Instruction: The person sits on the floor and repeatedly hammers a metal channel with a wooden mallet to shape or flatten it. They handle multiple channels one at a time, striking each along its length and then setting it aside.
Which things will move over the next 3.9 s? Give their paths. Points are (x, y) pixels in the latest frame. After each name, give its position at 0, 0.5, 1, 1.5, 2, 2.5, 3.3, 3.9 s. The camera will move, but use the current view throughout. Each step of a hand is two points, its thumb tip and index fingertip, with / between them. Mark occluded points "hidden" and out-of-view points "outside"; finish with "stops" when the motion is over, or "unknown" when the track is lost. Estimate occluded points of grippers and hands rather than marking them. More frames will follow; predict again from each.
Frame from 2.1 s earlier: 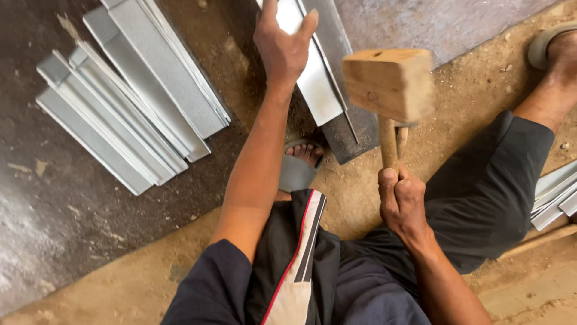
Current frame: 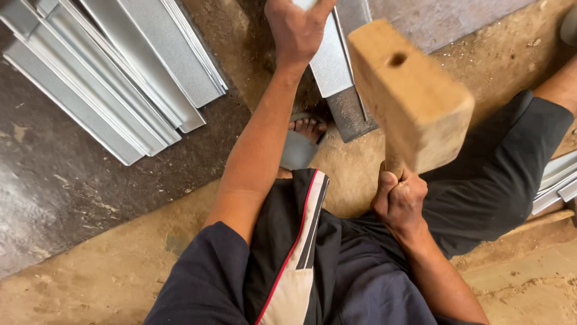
wooden mallet: (404, 113) (403, 68) (387, 20) outside outside outside (407, 69) (385, 29)
galvanized metal channel: (328, 47) (319, 17) (326, 27) (327, 27) (326, 29) (323, 28) (326, 40) (325, 26)
right hand: (385, 156)/(383, 167) (399, 152)/(396, 163) (387, 120)/(384, 142) (380, 73)/(381, 109) (375, 49)/(375, 91) (381, 66)/(378, 105) (394, 144)/(393, 154) (395, 122)/(386, 147)

